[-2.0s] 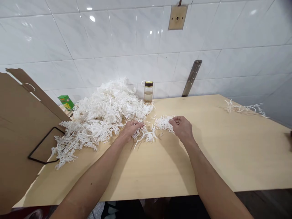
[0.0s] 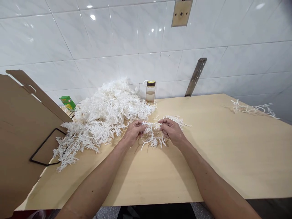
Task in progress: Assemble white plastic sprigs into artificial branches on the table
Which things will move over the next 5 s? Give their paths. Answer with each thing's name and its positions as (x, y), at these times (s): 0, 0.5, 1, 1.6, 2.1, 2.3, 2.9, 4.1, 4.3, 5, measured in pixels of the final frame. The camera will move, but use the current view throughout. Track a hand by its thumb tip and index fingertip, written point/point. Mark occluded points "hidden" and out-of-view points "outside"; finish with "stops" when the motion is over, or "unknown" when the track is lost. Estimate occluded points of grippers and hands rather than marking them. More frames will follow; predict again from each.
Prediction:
white plastic branch with sprigs: (153, 136) (154, 137) (152, 140) (154, 142) (157, 142) (158, 142) stops
left hand: (149, 126)/(146, 125) (149, 125)/(145, 124) (149, 124)/(145, 125) (153, 126)/(148, 127) (153, 127)/(155, 128) (153, 131)/(155, 127) (159, 126)/(159, 129) (152, 130)/(155, 132) (151, 131)/(153, 134) (151, 131)/(156, 130)
right hand: (160, 128)/(160, 124) (160, 129)/(161, 128) (156, 138)/(155, 137) (154, 130)/(152, 125) (156, 125)/(155, 126) (155, 125)/(154, 126) (156, 125)/(155, 126) (159, 123)/(160, 128) (158, 125)/(158, 130) (159, 127)/(159, 126)

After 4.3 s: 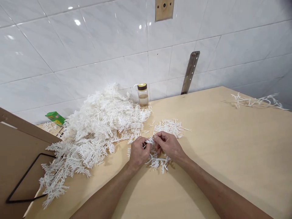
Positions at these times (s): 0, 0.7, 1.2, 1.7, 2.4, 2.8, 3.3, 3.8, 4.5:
left hand: (147, 143)/(150, 147) (147, 144)/(152, 142) (146, 143)/(150, 143) (147, 144)/(150, 147) (148, 145)/(153, 144) (148, 145)/(153, 144) (148, 146)/(151, 150) (148, 147)/(150, 152) (150, 147)/(152, 150)
right hand: (153, 137)/(155, 141) (155, 139)/(155, 137) (155, 139)/(155, 142) (158, 138)/(156, 142) (158, 136)/(158, 140) (155, 141)/(155, 143) (157, 141)/(154, 143) (171, 128)/(169, 128) (157, 142)/(154, 144)

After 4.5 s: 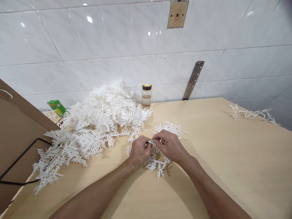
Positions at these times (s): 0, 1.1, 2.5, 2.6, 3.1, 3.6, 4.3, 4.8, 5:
white plastic branch with sprigs: (156, 159) (155, 159) (155, 159) (158, 159) (156, 157) (155, 161) (156, 161) (156, 165) (158, 160)
right hand: (156, 139)/(153, 141) (154, 140)/(152, 142) (162, 135)/(161, 137) (170, 131)/(169, 133) (155, 138)/(153, 140) (154, 140)/(152, 142) (154, 138)/(154, 142) (158, 140)/(155, 144) (169, 131)/(167, 132)

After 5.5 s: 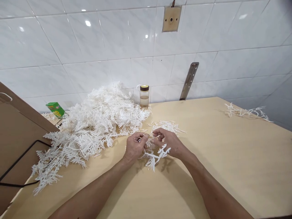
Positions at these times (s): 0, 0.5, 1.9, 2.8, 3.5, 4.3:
white plastic branch with sprigs: (154, 154) (152, 153) (153, 155) (154, 158) (155, 162) (155, 160)
left hand: (149, 135)/(148, 137) (146, 133)/(147, 135) (147, 136)/(146, 141) (149, 138)/(148, 144) stops
right hand: (152, 140)/(153, 135) (156, 142)/(156, 145) (150, 139)/(148, 142) (154, 136)/(152, 137) (154, 139)/(153, 142) (155, 138)/(153, 140)

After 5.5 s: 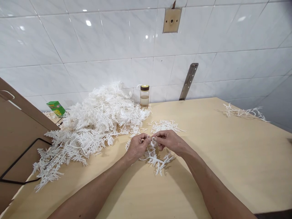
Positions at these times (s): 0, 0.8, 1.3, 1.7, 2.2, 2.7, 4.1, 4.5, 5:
left hand: (151, 138)/(150, 143) (150, 137)/(148, 143) (151, 138)/(148, 144) (149, 137)/(149, 141) (149, 139)/(146, 145) (148, 136)/(149, 137) (148, 136)/(144, 143) (149, 137)/(146, 145) (147, 136)/(147, 144)
right hand: (154, 139)/(152, 141) (153, 138)/(153, 141) (169, 130)/(167, 129) (152, 136)/(152, 138) (157, 136)/(155, 140) (153, 135)/(152, 140) (151, 138)/(151, 142) (159, 136)/(157, 138) (150, 137)/(149, 139)

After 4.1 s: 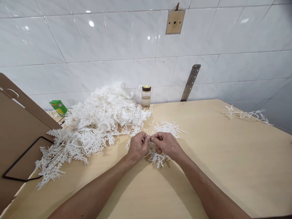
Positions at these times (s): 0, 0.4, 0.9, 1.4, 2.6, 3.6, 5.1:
white plastic branch with sprigs: (156, 155) (155, 155) (155, 155) (155, 156) (156, 151) (153, 143) (152, 150)
left hand: (149, 136)/(145, 144) (150, 138)/(147, 145) (148, 137)/(148, 144) (148, 137)/(146, 144) (149, 136)/(143, 144) (145, 128)/(143, 137) (175, 181)/(169, 177)
right hand: (152, 139)/(152, 143) (160, 136)/(158, 138) (151, 137)/(150, 140) (152, 140)/(150, 143) (163, 131)/(163, 131) (161, 129)/(161, 133) (154, 142)/(157, 146)

